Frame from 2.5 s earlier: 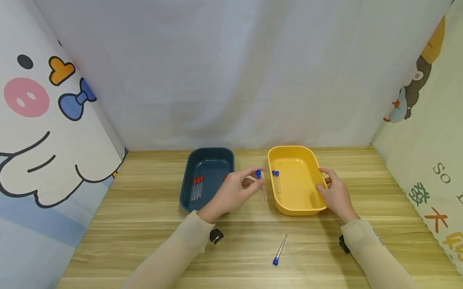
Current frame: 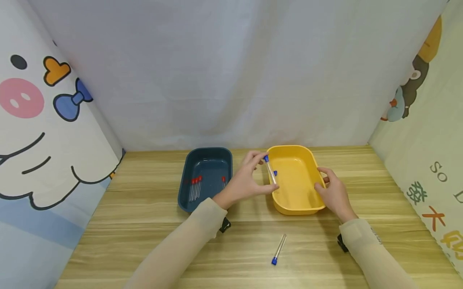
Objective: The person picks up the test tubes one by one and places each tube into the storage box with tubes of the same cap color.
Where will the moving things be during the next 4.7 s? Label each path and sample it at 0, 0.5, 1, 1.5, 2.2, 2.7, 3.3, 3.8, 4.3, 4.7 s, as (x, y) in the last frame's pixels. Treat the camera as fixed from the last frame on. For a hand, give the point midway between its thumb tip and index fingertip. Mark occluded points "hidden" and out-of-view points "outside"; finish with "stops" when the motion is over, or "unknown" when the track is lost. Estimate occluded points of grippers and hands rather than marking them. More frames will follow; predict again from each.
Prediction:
clear test tube with blue cap: (271, 170) (282, 169) (282, 174) (285, 178) (280, 181) stops
left hand: (269, 168) (279, 168) (280, 172) (282, 177) (280, 177) (281, 174) (278, 178) (277, 193) (280, 210) (280, 223)

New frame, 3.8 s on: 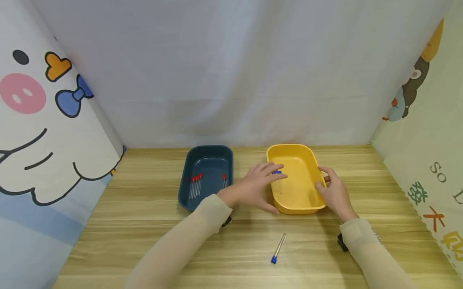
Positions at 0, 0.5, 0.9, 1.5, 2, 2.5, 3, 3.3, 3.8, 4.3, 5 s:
clear test tube with blue cap: (279, 248) (279, 248) (279, 248) (279, 248) (278, 249) (273, 251) (278, 241) (278, 229) (277, 214) (273, 199) (271, 194)
left hand: (277, 192) (280, 208) (280, 222) (278, 244) (273, 248) (271, 252) (274, 243) (276, 232) (278, 215) (278, 197) (275, 191)

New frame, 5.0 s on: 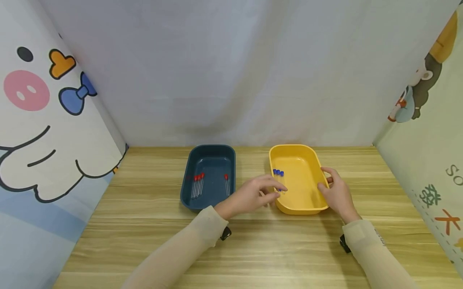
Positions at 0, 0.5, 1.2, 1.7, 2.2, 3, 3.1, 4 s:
clear test tube with blue cap: (273, 195) (277, 191) (280, 192) (283, 185) (286, 176) (288, 173) (288, 174) (285, 179)
left hand: (277, 191) (277, 191) (279, 191) (281, 182) (284, 174) (285, 172) (285, 172) (284, 179)

